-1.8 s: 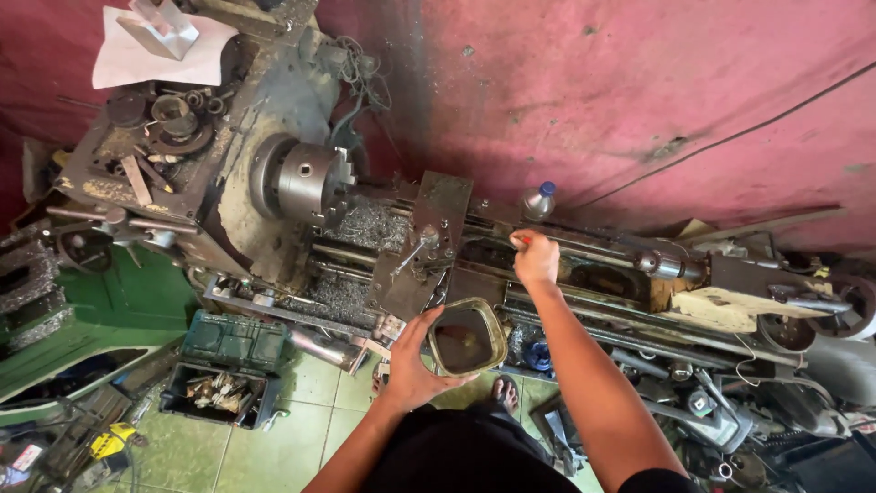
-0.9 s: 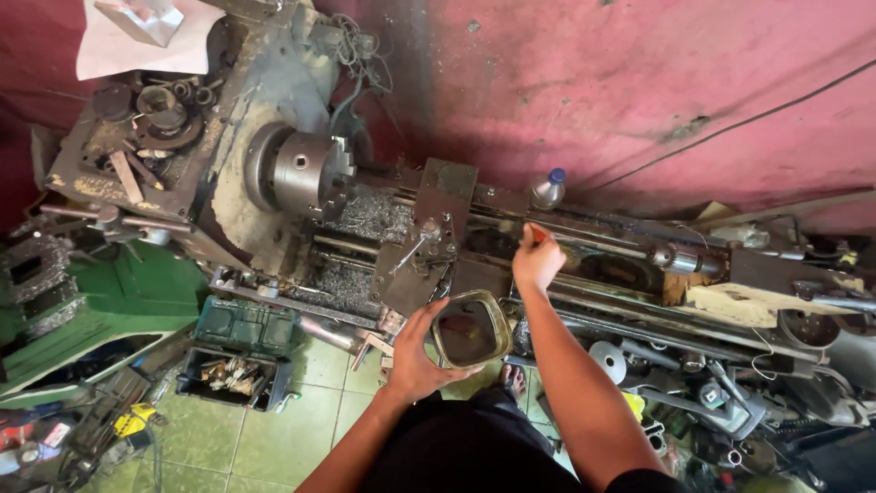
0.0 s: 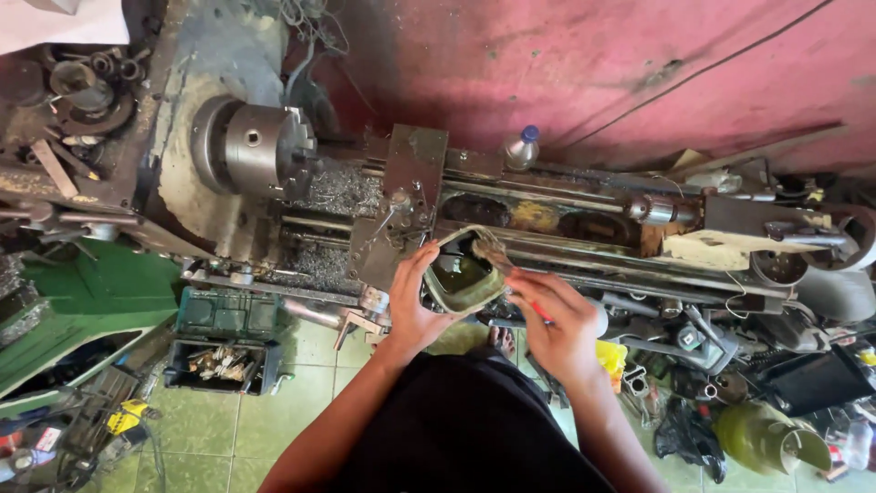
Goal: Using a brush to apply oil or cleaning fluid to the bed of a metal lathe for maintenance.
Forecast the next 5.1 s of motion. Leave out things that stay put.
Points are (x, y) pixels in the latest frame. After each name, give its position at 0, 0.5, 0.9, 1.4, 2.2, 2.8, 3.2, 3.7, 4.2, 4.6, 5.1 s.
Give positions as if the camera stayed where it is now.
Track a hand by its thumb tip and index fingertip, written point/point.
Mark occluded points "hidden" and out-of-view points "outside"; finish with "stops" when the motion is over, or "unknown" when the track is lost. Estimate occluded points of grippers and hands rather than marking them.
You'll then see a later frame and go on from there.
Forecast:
square plastic oil container: (464, 270) (462, 268) (456, 272) (457, 276) (437, 280) (440, 283) (441, 285) (449, 286) (443, 278) stops
red-handled paintbrush: (506, 270) (478, 294) (474, 297) (469, 300) (512, 211) (476, 182) (496, 206) (481, 198) (462, 203) (478, 197) (462, 194)
left hand: (477, 304)/(438, 253) (476, 299)/(430, 248) (472, 308)/(426, 255) (473, 320)/(432, 258) (448, 317)/(406, 259) (449, 323)/(412, 261) (448, 325)/(413, 263) (458, 327)/(424, 265) (457, 310)/(411, 258) (458, 308)/(412, 255) (456, 316)/(416, 257)
right hand: (509, 294)/(505, 287) (475, 309)/(473, 298) (469, 307)/(465, 298) (465, 310)/(463, 304) (548, 212)/(544, 216) (489, 178)/(490, 176) (494, 199)/(485, 202) (480, 207)/(476, 205) (458, 207)/(453, 202) (475, 200)/(474, 194) (458, 203)/(454, 196)

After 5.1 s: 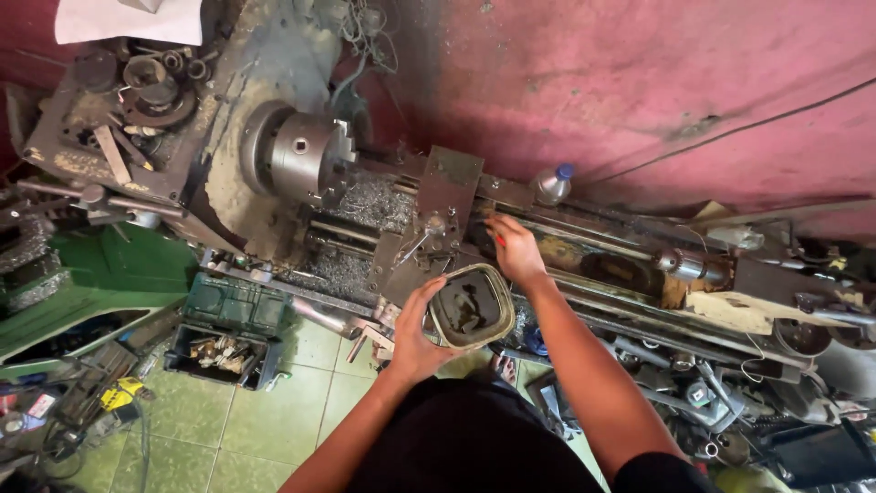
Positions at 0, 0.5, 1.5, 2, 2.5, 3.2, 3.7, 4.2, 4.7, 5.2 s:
square plastic oil container: (471, 307) (474, 307) (493, 323) (484, 326) (484, 323) (485, 322) (489, 324) (491, 327) (502, 327) (501, 328)
red-handled paintbrush: (491, 222) (529, 235) (579, 228) (580, 223) (573, 225) (560, 235) (606, 251) (633, 261) (580, 244) (639, 264)
left hand: (477, 345)/(445, 282) (479, 346)/(452, 281) (495, 365)/(470, 295) (486, 366)/(460, 298) (486, 363)/(462, 296) (487, 359)/(462, 292) (494, 362)/(469, 295) (495, 367)/(470, 299) (507, 367)/(482, 299) (506, 366)/(481, 300)
right hand: (487, 230)/(483, 223) (523, 239)/(521, 234) (582, 224)/(581, 223) (585, 221)/(582, 225) (577, 221)/(577, 219) (560, 241)/(558, 233) (602, 251)/(601, 244) (622, 272)/(628, 257) (574, 255)/(571, 251) (637, 269)/(634, 265)

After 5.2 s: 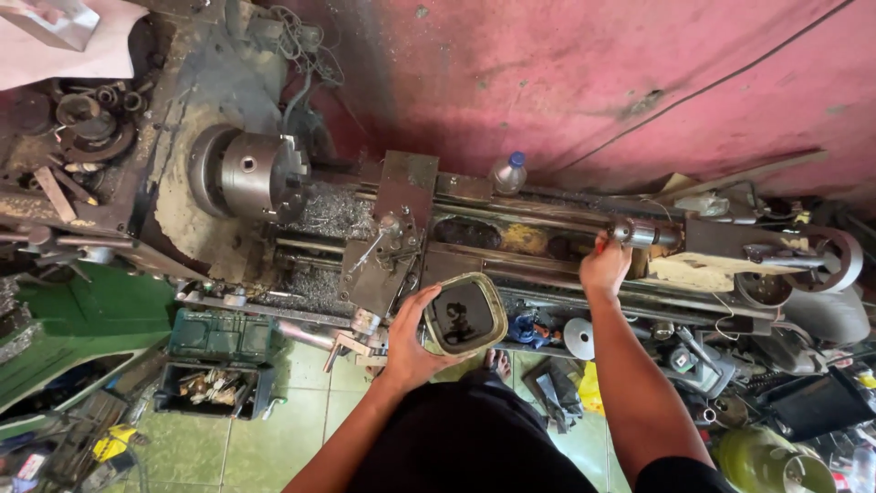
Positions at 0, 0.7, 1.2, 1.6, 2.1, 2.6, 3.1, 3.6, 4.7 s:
red-handled paintbrush: (602, 240) (548, 216) (607, 241) (540, 228) (523, 216) (526, 206) (543, 213) (536, 215) (522, 214)
right hand: (600, 245)/(598, 241) (561, 219)/(559, 219) (607, 241)/(608, 234) (539, 236)/(536, 231) (525, 210)/(525, 209) (525, 204)/(527, 204) (546, 210)/(542, 208) (540, 211)/(542, 215) (528, 212)/(527, 217)

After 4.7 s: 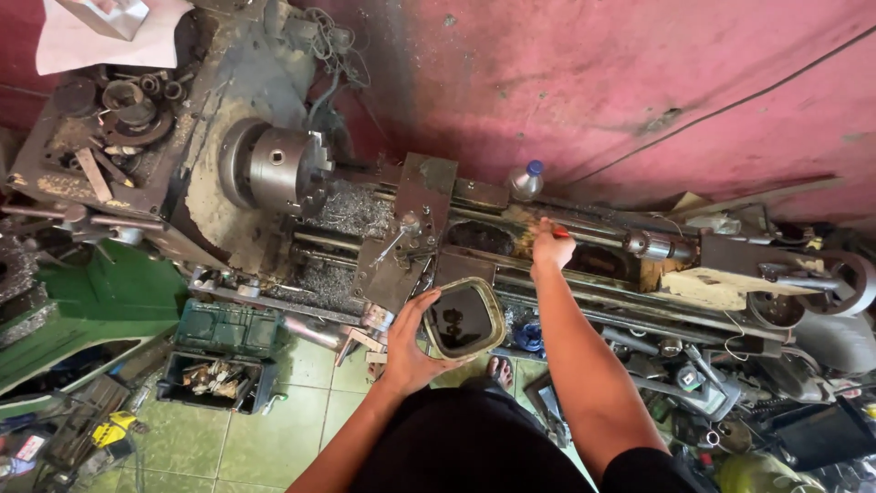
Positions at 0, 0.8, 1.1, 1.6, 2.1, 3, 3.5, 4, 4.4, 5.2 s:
red-handled paintbrush: (538, 223) (552, 224) (552, 223) (550, 212) (540, 221) (559, 227) (552, 230) (532, 222) (524, 223) (523, 225)
right hand: (544, 222)/(542, 227) (555, 221)/(553, 220) (555, 221)/(554, 222) (555, 209)/(554, 210) (540, 221)/(536, 221) (557, 230)/(558, 228) (552, 229)/(554, 229) (531, 228)/(534, 225) (527, 227)/(529, 224) (523, 222)/(526, 224)

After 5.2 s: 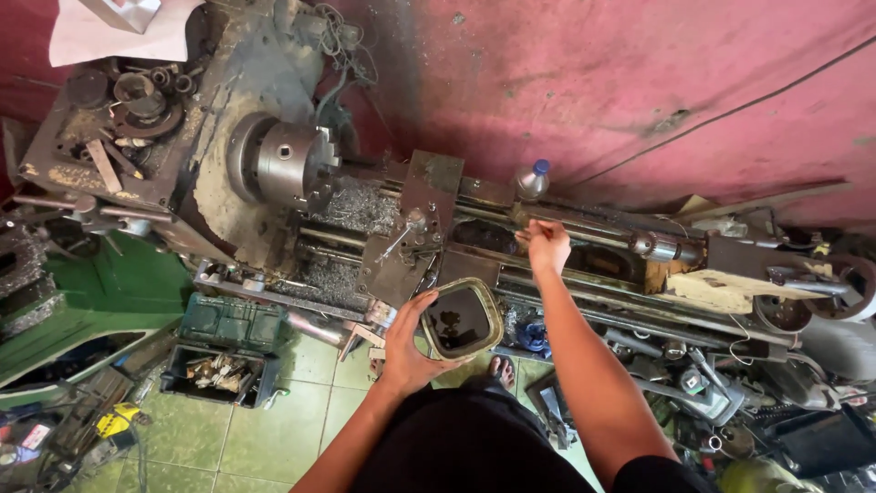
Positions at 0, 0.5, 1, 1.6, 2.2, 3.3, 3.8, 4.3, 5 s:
square plastic oil container: (460, 319) (459, 318) (463, 315) (459, 311) (465, 315) (479, 316) (485, 320) (480, 319) (494, 318)
red-handled paintbrush: (530, 223) (486, 211) (497, 221) (546, 220) (500, 219) (560, 237) (544, 226) (581, 239) (543, 230)
left hand: (467, 358)/(438, 294) (466, 357)/(437, 292) (471, 353)/(442, 289) (468, 350)/(437, 288) (472, 354)/(443, 291) (485, 354)/(460, 289) (487, 358)/(466, 293) (488, 356)/(461, 291) (498, 355)/(475, 291)
right hand: (530, 220)/(533, 222) (483, 214)/(479, 209) (503, 227)/(495, 223) (548, 228)/(548, 224) (504, 229)/(502, 225) (566, 249)/(558, 241) (548, 248)/(539, 232) (581, 250)/(577, 244) (553, 249)/(543, 238)

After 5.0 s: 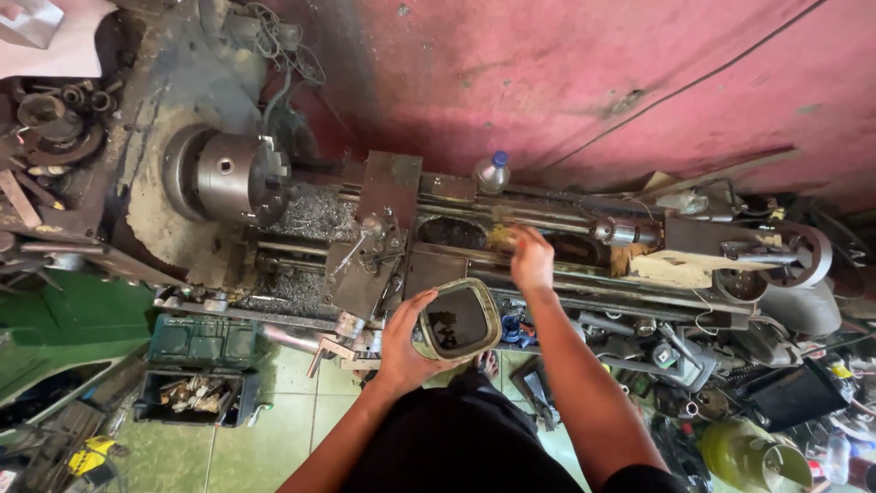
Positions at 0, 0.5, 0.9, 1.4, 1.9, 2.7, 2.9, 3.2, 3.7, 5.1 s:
red-handled paintbrush: (506, 223) (604, 247) (553, 225) (509, 216) (560, 228) (594, 241) (549, 218) (505, 215) (593, 239) (592, 239)
right hand: (518, 241)/(507, 232) (603, 245)/(602, 253) (549, 243)/(546, 237) (520, 238)/(507, 225) (561, 238)/(566, 232) (604, 248)/(609, 249) (557, 228)/(561, 230) (515, 219)/(518, 217) (598, 248)/(597, 246) (602, 253)/(604, 254)

